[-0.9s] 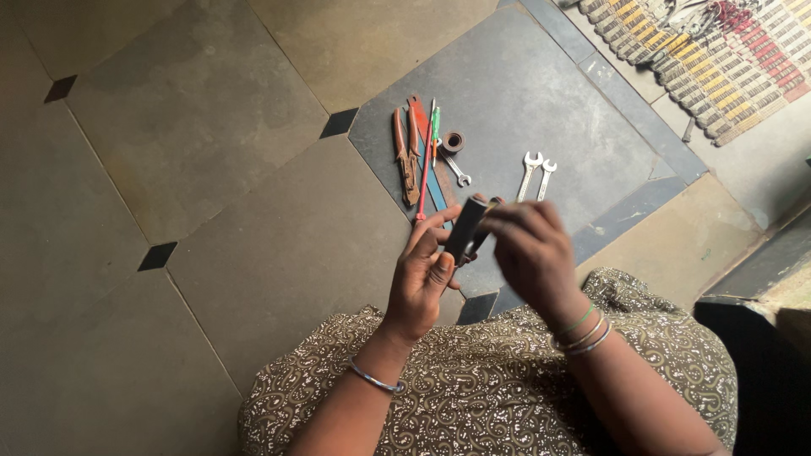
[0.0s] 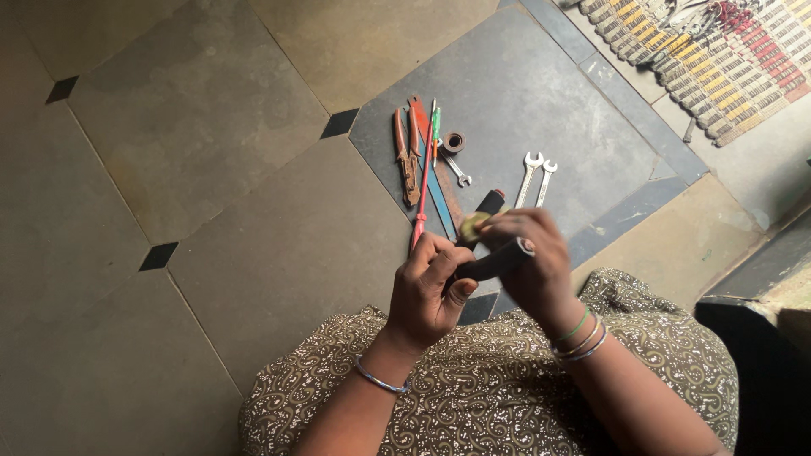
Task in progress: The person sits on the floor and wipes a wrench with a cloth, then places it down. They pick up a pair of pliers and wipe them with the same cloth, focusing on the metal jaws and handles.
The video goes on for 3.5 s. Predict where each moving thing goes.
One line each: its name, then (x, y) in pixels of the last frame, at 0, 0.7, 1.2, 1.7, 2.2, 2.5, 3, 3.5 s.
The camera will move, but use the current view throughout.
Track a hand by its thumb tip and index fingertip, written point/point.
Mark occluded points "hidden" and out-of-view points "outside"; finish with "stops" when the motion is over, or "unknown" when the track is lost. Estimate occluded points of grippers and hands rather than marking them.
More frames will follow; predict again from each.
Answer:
black-handled pliers: (479, 253) (490, 270) (471, 253) (457, 251) (459, 245) (472, 235) (476, 229) (467, 233)
small yellowish cloth: (474, 227) (502, 215) (511, 207) (512, 207) (505, 237) (464, 250) (464, 246) (469, 244)
left hand: (477, 284)/(472, 256) (500, 300)/(486, 271) (456, 268)/(467, 259) (422, 246)/(452, 247) (432, 253)/(457, 232) (447, 253)/(472, 240) (473, 273)/(468, 226) (475, 269)/(466, 244)
right hand: (482, 241)/(488, 235) (511, 229)/(534, 218) (516, 221)/(542, 210) (510, 221)/(527, 222) (508, 242)/(520, 231) (475, 271)/(479, 261) (472, 263)/(465, 256) (481, 261)/(465, 253)

